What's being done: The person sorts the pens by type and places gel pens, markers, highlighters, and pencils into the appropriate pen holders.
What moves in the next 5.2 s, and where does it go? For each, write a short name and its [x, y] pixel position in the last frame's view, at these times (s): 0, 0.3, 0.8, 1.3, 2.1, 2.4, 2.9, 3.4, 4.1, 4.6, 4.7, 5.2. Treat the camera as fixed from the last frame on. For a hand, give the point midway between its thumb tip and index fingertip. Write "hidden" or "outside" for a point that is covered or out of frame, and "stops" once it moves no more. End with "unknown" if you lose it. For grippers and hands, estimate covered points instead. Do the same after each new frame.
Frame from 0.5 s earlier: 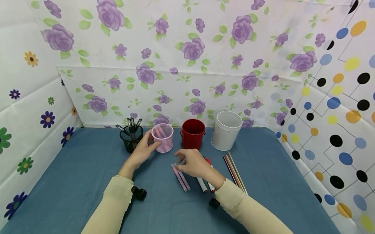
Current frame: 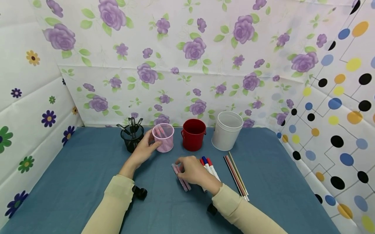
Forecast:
pink highlighter pen: [179, 177] [179, 177] [179, 178] [176, 179] [176, 169] [178, 158] [182, 138] [178, 125] [166, 122] [166, 126] [166, 127] [163, 135]
right hand: [174, 167] [174, 168] [173, 170] [172, 177] [172, 166] [176, 155] [180, 135] [175, 121] [165, 118] [164, 122] stops

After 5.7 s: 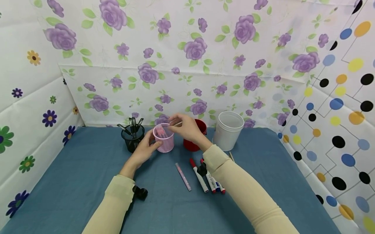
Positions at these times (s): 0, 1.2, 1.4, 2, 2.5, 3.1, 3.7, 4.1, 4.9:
pink highlighter pen: [183, 176] [183, 176] [183, 176] [183, 176] [183, 176] [183, 175] [180, 163] [182, 147] [174, 125]
right hand: [168, 125] [181, 145] [181, 152] [178, 167] [177, 170] [177, 170] [176, 158] [179, 144] [171, 120]

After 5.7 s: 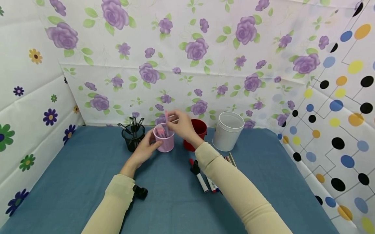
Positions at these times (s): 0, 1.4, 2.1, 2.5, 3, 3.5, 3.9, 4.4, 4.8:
pink highlighter pen: [167, 124] [166, 133] [166, 133] [166, 133] [166, 133] [166, 133] [166, 133] hidden hidden
right hand: [165, 119] [168, 123] [188, 126] [201, 131] [212, 134] [217, 135] stops

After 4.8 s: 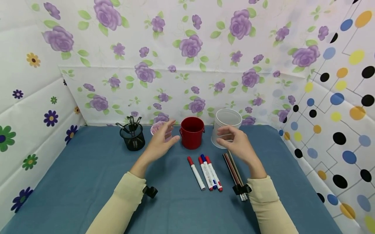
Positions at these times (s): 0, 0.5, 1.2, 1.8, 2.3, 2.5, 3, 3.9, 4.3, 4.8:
right hand: [214, 135] [213, 136] [212, 137] [212, 138] [213, 139] [212, 139] [209, 140] [192, 156] [190, 162] [190, 165]

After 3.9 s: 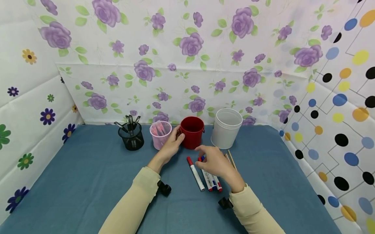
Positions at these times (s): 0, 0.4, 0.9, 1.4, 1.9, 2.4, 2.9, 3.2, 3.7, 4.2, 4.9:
white marker with red cap: [196, 174] [196, 174] [195, 174] [195, 174] [199, 166] [208, 151] [213, 140] [216, 136] [220, 130] [218, 125] [209, 108]
right hand: [192, 156] [190, 163] [189, 165] [190, 167] [195, 162] [203, 147] [209, 137] [212, 133] [216, 129] [215, 124] [205, 107]

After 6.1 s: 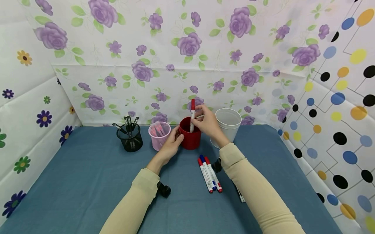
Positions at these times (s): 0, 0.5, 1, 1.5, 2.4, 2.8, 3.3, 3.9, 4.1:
white marker with red cap: [193, 116] [192, 128] stops
right hand: [191, 114] [191, 116] [194, 118] [199, 133] [198, 164] [197, 166] [196, 170] stops

